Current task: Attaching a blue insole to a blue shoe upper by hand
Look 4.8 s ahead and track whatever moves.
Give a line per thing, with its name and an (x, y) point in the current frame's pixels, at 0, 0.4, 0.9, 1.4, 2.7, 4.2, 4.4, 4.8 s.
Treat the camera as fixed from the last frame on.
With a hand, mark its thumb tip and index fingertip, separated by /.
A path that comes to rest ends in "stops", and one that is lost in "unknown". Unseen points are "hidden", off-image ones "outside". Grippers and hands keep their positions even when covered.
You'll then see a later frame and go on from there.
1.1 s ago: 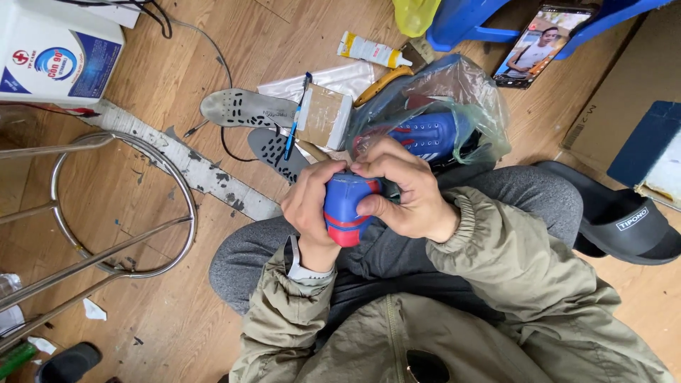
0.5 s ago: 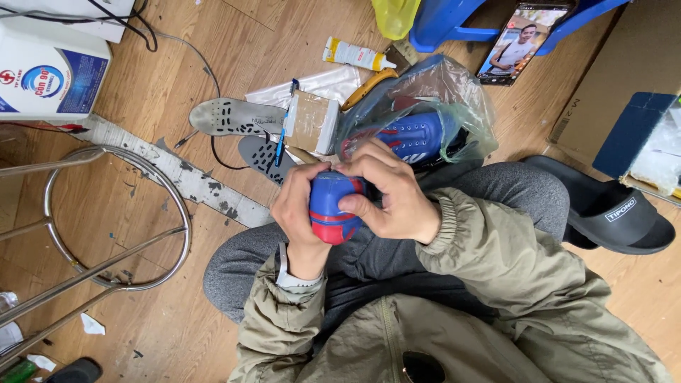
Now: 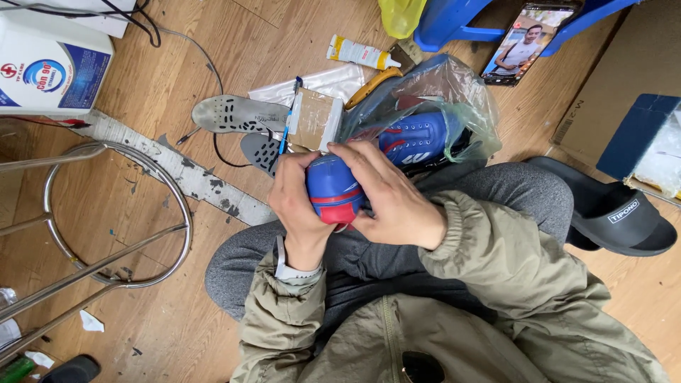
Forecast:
blue shoe with red trim: (334, 188) (368, 184) (438, 137) (428, 135) (421, 133) (434, 133) (428, 132) (374, 147)
left hand: (354, 177)/(319, 156) (373, 210)/(338, 127) (381, 218)/(357, 175) (384, 209)/(365, 176) (382, 191)/(355, 206) (370, 203)/(334, 215) (367, 202)/(333, 215) (324, 182)/(303, 185)
right hand: (355, 209)/(326, 143) (343, 218)/(362, 137) (524, 91)/(480, 52) (476, 86)/(458, 55) (410, 100)/(424, 65) (500, 70)/(477, 54) (496, 72)/(468, 56) (410, 114)/(395, 115)

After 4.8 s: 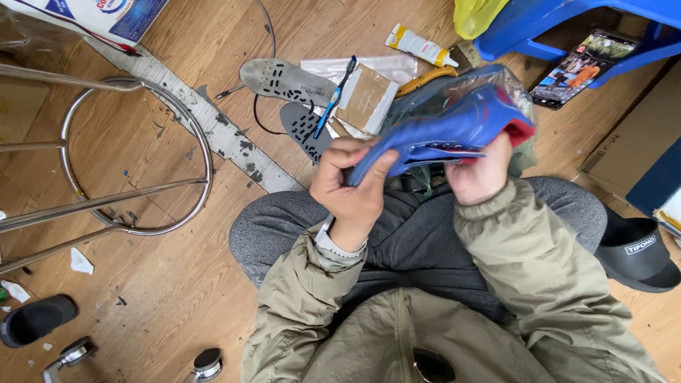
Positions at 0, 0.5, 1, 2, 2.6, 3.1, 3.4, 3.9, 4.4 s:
blue shoe with red trim: (442, 132) (396, 152) (394, 156) (364, 160) (352, 178) (234, 246) (232, 261) (265, 338) (240, 264)
left hand: (394, 152)/(369, 150) (340, 113)/(316, 113) (346, 112)/(333, 115) (304, 104)/(301, 122) (306, 121)/(315, 122) (130, 213)/(145, 201) (100, 255)/(120, 230) (133, 300)/(135, 290) (133, 242)/(133, 236)
right hand: (477, 109)/(460, 107) (433, 182)/(431, 160) (428, 184)/(421, 176) (402, 200)/(389, 157) (370, 209)/(370, 172) (366, 256)/(356, 245) (364, 202)/(357, 190) (377, 173)/(386, 183) (367, 227)/(379, 233)

